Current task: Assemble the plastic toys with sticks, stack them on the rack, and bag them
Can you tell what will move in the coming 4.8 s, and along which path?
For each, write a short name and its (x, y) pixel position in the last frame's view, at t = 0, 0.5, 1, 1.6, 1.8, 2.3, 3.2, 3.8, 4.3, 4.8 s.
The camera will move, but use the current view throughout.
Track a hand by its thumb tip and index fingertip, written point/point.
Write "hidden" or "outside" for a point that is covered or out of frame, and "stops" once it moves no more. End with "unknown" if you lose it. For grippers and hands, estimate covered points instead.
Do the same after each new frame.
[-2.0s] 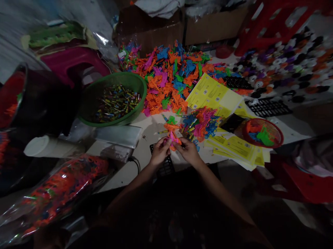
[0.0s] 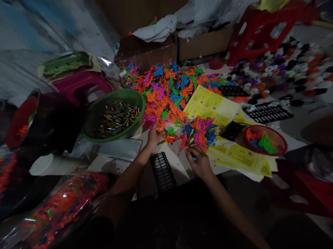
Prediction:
orange plastic toy: (160, 126) (179, 159) (181, 157) (175, 167) (178, 167) (180, 175) (184, 159) (188, 161) (201, 138) (196, 141)
bunch of small multicolored sticks: hidden hidden (117, 108) (171, 151) (171, 155) (171, 169) (171, 158) (177, 162) (149, 127) hidden
left hand: (163, 131)/(160, 124) (132, 118)/(132, 115) (124, 111)/(120, 110) (170, 146)/(168, 145) (173, 151)/(173, 146) (177, 160)/(178, 158) (176, 160)/(176, 154) (183, 166)/(181, 160) (154, 127)/(155, 127) (149, 130)/(148, 130)
right hand: (185, 150)/(183, 150) (181, 157)/(179, 155) (184, 158)/(182, 155) (180, 162)/(177, 160) (179, 163)/(177, 163) (180, 172)/(177, 171) (188, 154)/(187, 154) (192, 157)/(189, 157) (207, 138)/(209, 130) (203, 147)/(201, 142)

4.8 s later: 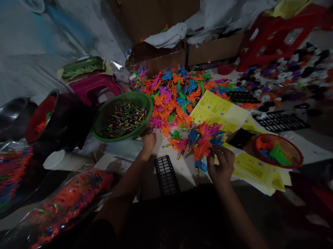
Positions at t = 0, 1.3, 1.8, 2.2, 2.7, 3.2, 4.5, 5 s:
pink plastic toy: (155, 124) (194, 165) (205, 152) (205, 158) stops
bunch of small multicolored sticks: hidden hidden hidden hidden (166, 141) (176, 165) (157, 155) (163, 153)
left hand: (155, 133)/(153, 133) (189, 171)/(192, 160) (143, 108)/(140, 110) unknown
right hand: (209, 154)/(207, 149) (195, 155)/(193, 157) (210, 152)/(219, 142) (210, 156)/(211, 150) (198, 157)/(199, 148) (180, 169)/(178, 162) (183, 119)/(179, 119) (184, 119)/(183, 118)

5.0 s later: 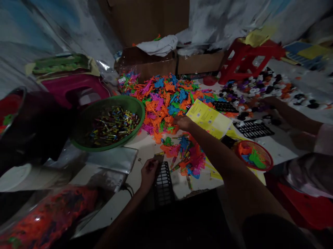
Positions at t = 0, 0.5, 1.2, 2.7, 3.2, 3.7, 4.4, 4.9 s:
bunch of small multicolored sticks: (155, 161) (160, 168) (164, 177) (162, 165) (160, 168) (163, 171) (166, 170) (150, 161)
orange plastic toy: (172, 125) (175, 161) (180, 174) (172, 159) (177, 163) (184, 169) (179, 162) hidden
left hand: (158, 161)/(156, 161) (172, 167)/(171, 162) (178, 180)/(173, 172) (169, 165)/(169, 157) (172, 166)/(169, 166) (176, 174)/(175, 167) (174, 170)/(174, 165) (152, 159)/(152, 156)
right hand: (176, 126)/(174, 124) (177, 157)/(181, 155) (180, 168)/(176, 166) (176, 165)/(177, 162) (176, 167)/(173, 161) (181, 166)/(178, 167) (175, 157)/(176, 161) (172, 129)/(169, 126)

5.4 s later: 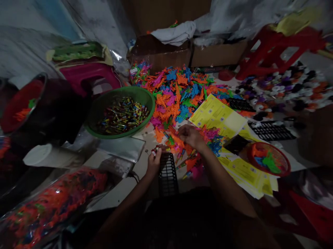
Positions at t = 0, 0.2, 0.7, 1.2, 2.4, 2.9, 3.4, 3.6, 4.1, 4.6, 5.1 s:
bunch of small multicolored sticks: (156, 151) (163, 148) (164, 156) (166, 159) (150, 150) (154, 152) (154, 153) (169, 156) (173, 164) (179, 170) (162, 153)
orange plastic toy: (177, 140) (176, 160) (177, 157) (174, 164) hidden (260, 154) stops
orange plastic toy: hidden hidden hidden hidden hidden (174, 112) (181, 140) (180, 151) (196, 166) (195, 171) (205, 146)
left hand: (161, 148)/(164, 146) (168, 145)/(170, 144) (170, 154)/(170, 154) (177, 163)/(177, 160) (154, 148)/(153, 145) (158, 149)/(157, 147) (161, 150)/(160, 147) (177, 155)/(175, 154) (183, 165)/(181, 161) (190, 173)/(192, 167) (169, 153)/(168, 150)
right hand: (178, 135)/(176, 131) (173, 154)/(171, 153) (173, 162)/(177, 154) (177, 172)/(175, 158) unknown

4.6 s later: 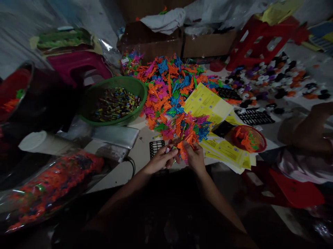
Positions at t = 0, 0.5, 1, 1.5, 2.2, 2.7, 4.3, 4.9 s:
bunch of small multicolored sticks: (169, 149) (154, 138) (149, 137) (154, 134) (158, 141) (163, 143) hidden hidden
orange plastic toy: (183, 149) (193, 130) hidden hidden hidden hidden hidden hidden
blue plastic toy: hidden hidden (175, 101) (169, 124) (168, 148) (173, 134) hidden hidden
green plastic toy: hidden hidden hidden (160, 126) (170, 147) (178, 131) hidden hidden
bunch of small multicolored sticks: hidden hidden hidden hidden hidden hidden (115, 87) (169, 140)
left hand: (178, 149)/(181, 147) (161, 138)/(161, 136) (154, 134)/(155, 134) (157, 130)/(157, 129) (167, 143)/(163, 144) (167, 139)/(170, 138) (122, 82)/(122, 87) (171, 134)/(168, 130)
right hand: (184, 142)/(180, 142) (195, 119)/(203, 115) (170, 110)/(170, 107) (170, 125)/(169, 121) (174, 148)/(168, 137) (175, 138)/(175, 142) (193, 135)/(192, 134) (173, 141)/(172, 135)

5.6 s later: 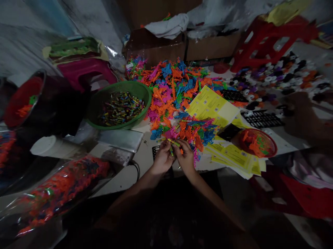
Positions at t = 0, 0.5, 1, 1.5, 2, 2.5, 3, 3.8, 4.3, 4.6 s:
bunch of small multicolored sticks: (173, 146) (168, 164) (166, 153) (165, 142) (167, 149) (169, 152) (162, 147) (154, 142) (161, 142) (166, 146)
blue plastic toy: hidden hidden (181, 116) (176, 137) (184, 144) (183, 146) (205, 131) stops
orange plastic toy: hidden hidden hidden hidden hidden hidden (167, 120) (164, 136) (176, 143) (176, 140)
left hand: (172, 141)/(170, 141) (175, 166)/(178, 159) (176, 196)/(177, 185) (173, 139)/(169, 138) (178, 147)/(175, 142) (180, 151)/(179, 149) (165, 140)/(163, 140) (160, 134)/(159, 135) (171, 141)/(170, 139) (173, 145)/(174, 141)
right hand: (176, 145)/(175, 141) (173, 158)/(167, 155) (182, 115)/(183, 111) (180, 147)/(174, 139) (185, 139)/(185, 144) (183, 140)/(183, 146) (168, 124)/(170, 125) (174, 132)/(166, 129) (172, 136)/(172, 138) (172, 137)/(171, 139)

